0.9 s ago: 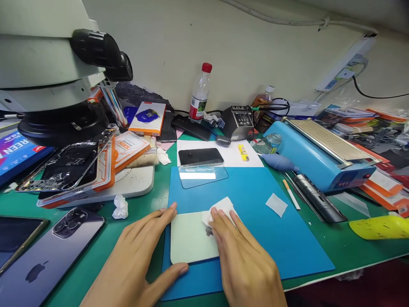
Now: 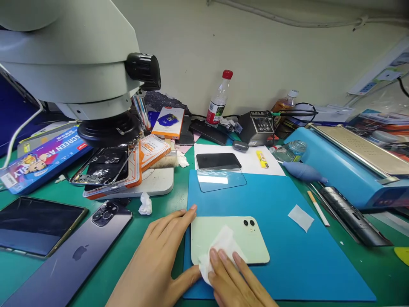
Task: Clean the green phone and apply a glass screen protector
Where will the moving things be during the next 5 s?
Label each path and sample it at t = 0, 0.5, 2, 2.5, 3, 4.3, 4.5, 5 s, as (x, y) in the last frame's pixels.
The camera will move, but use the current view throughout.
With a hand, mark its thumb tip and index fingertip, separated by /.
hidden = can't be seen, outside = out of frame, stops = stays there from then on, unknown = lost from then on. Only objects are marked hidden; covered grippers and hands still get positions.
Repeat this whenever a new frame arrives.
white cleaning wipe: (219, 252) (210, 235) hidden (190, 239) hidden (190, 219) stops
left hand: (191, 253)/(196, 211) (189, 258)/(196, 209) (181, 261)/(194, 206) (186, 262)/(194, 206) (201, 273)/(193, 206) (199, 260)/(191, 205) (201, 261)/(192, 206) (202, 263)/(192, 205)
right hand: (220, 271)/(207, 254) (215, 263)/(200, 247) unknown

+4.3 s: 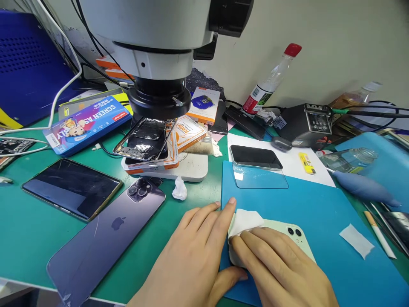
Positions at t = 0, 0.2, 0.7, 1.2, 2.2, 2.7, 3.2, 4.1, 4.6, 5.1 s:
white cleaning wipe: (243, 223) (243, 222) (244, 223) (256, 231) (290, 232) (308, 259) (304, 251) (318, 272) (322, 263) (317, 257)
left hand: (236, 265)/(238, 206) (239, 267)/(238, 207) (239, 269)/(239, 206) (222, 252)/(239, 205) (225, 253)/(237, 209) (227, 254)/(232, 205) (232, 258)/(235, 206) (231, 253)/(235, 204) (232, 254)/(230, 202) (244, 265)/(233, 204)
right hand: (253, 280)/(234, 244) (253, 269)/(235, 239) (253, 263)/(235, 240) (260, 270)/(244, 244) (285, 267)/(272, 232) (291, 295)/(285, 263) (310, 295)/(299, 259) outside/(306, 277) (317, 292)/(313, 257) (297, 292)/(294, 259)

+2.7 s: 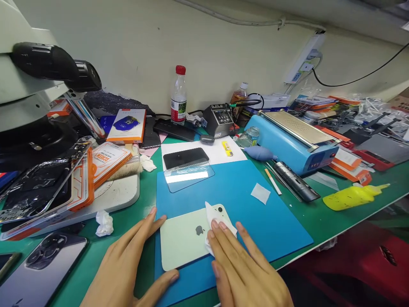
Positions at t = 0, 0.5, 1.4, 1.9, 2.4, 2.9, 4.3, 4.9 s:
white cleaning wipe: (217, 223) (211, 219) (224, 229) (225, 221) (223, 219) (188, 238) (187, 246) (178, 237)
left hand: (165, 256)/(154, 210) (166, 258)/(154, 210) (166, 254)/(155, 208) (165, 254)/(152, 208) (170, 259)/(153, 209) (170, 265)/(155, 212) (167, 258)/(156, 208) (170, 263)/(157, 210)
right hand: (209, 259)/(201, 237) (216, 251)/(207, 227) (226, 263)/(216, 238) (226, 245)/(218, 220) (213, 254)/(208, 229) (200, 281)/(193, 248) (199, 261)/(181, 246) (189, 248)/(173, 244)

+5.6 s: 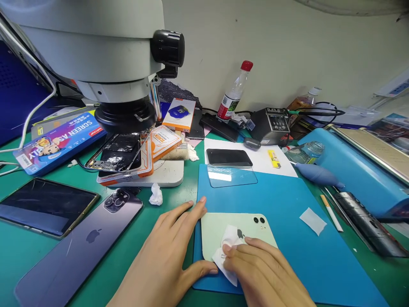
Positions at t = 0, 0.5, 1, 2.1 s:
white cleaning wipe: (228, 251) (226, 241) (225, 229) (221, 247)
right hand: (243, 260)/(230, 251) (238, 263)/(223, 250) (237, 251)/(226, 246) (207, 269)/(209, 247)

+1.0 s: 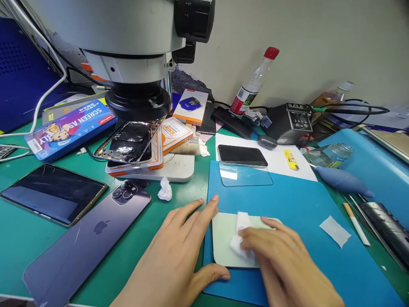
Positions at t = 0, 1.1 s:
white cleaning wipe: (242, 235) (238, 256)
left hand: (219, 267)/(221, 197) (211, 257)/(222, 205)
right hand: (257, 263)/(241, 254) (222, 280)/(223, 254)

